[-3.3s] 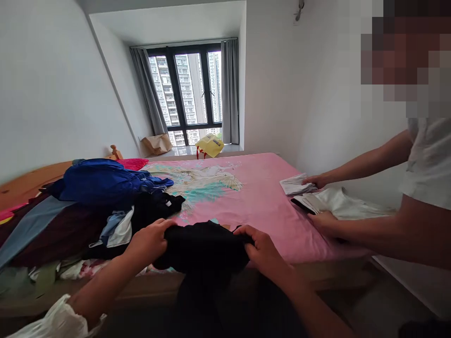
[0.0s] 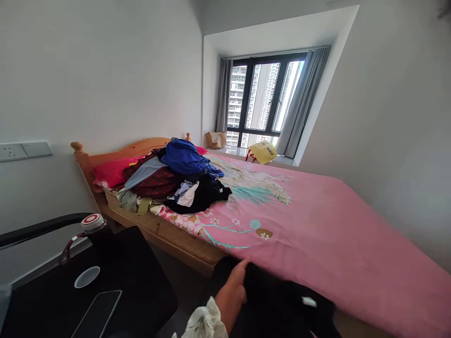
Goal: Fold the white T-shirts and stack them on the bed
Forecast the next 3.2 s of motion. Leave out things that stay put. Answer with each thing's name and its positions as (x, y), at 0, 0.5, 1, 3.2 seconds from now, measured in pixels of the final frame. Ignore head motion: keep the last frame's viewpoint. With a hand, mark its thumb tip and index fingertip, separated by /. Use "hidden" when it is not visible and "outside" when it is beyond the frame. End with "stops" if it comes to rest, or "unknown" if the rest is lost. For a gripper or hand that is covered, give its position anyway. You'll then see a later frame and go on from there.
black shorts: (285, 302) (328, 287) (317, 315) (303, 300)
right hand: (306, 270)/(295, 261) (369, 292)/(359, 284) unknown

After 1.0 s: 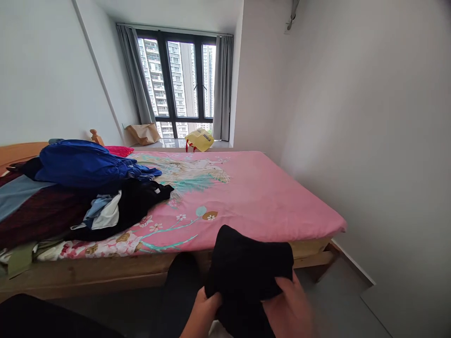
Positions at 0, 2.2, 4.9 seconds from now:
black shorts: (247, 272) (230, 271) (232, 272)
left hand: (226, 292)/(224, 294) (219, 252)/(214, 261) (223, 269)/(225, 270)

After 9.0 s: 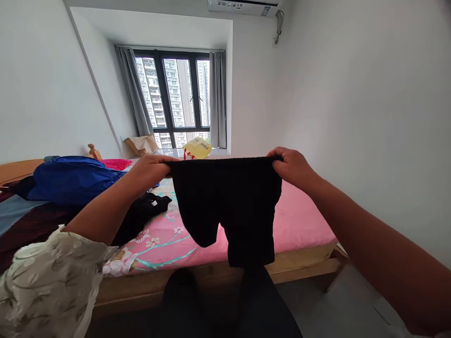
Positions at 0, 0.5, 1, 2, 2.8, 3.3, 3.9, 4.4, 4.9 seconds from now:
black shorts: (227, 202) (221, 291) (227, 230) (212, 224) (212, 223) (210, 213) (207, 214) (209, 242) (207, 249)
right hand: (277, 164)/(267, 160) (300, 254)/(291, 259) (262, 179)/(253, 176) (245, 247)/(245, 234) (248, 254)/(238, 246) (247, 223)/(245, 224) (250, 185)/(256, 189) (250, 218)/(250, 218) (246, 222)/(244, 224)

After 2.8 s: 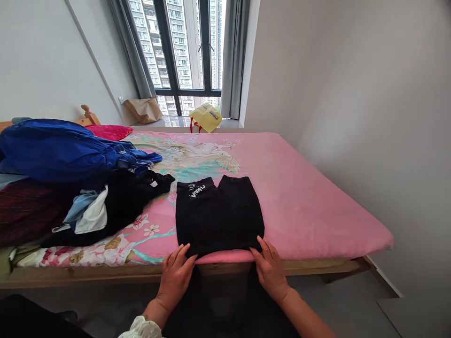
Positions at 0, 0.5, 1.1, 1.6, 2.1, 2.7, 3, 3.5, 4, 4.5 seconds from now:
black shorts: (220, 218) (219, 214) (220, 260) (219, 287) (214, 291) (215, 303) (218, 318) outside outside outside
left hand: (189, 263)/(198, 255) (174, 246)/(180, 246) (124, 221)/(137, 215) (152, 265)/(158, 256) (148, 279)/(158, 258) (205, 293)/(202, 278) (214, 313)/(210, 300) outside/(211, 332) outside outside
right hand: (262, 261)/(250, 250) (271, 236)/(268, 237) (309, 204)/(318, 211) (291, 252)/(287, 248) (280, 252)/(273, 250) (225, 295)/(229, 282) (222, 323)/(225, 303) outside outside outside

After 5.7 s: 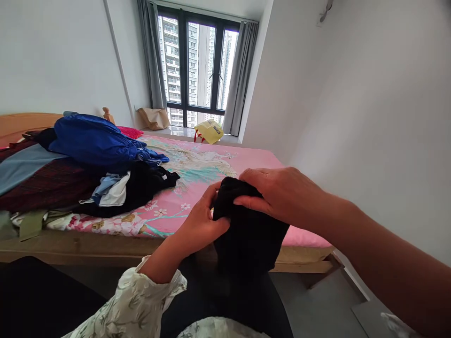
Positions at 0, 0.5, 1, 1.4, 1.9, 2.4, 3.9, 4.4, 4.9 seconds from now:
black shorts: (248, 235) (243, 228) (244, 232) (254, 211) (256, 190) (208, 211) (221, 212) (219, 211) (278, 180)
left hand: (228, 219)/(230, 186) (217, 228)/(215, 216) (219, 238)/(222, 235) (211, 249)/(208, 254) (186, 224)/(186, 226) (161, 186)/(164, 183) (212, 225)/(207, 231) (212, 227)/(207, 233) (236, 219)/(246, 226)
right hand: (238, 199)/(246, 187) (255, 180)/(257, 171) (245, 177)/(247, 172) (282, 156)/(280, 153) (299, 146)/(302, 147) (261, 189)/(258, 193) (256, 207)/(256, 213) unknown

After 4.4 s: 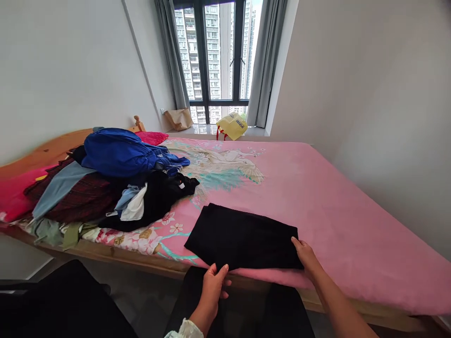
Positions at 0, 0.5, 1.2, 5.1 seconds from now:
black shorts: (240, 238) (338, 217) (235, 236) (238, 194)
left hand: (230, 262)/(225, 267) (263, 270)/(278, 284) (223, 260)/(219, 268) (195, 197)/(195, 196)

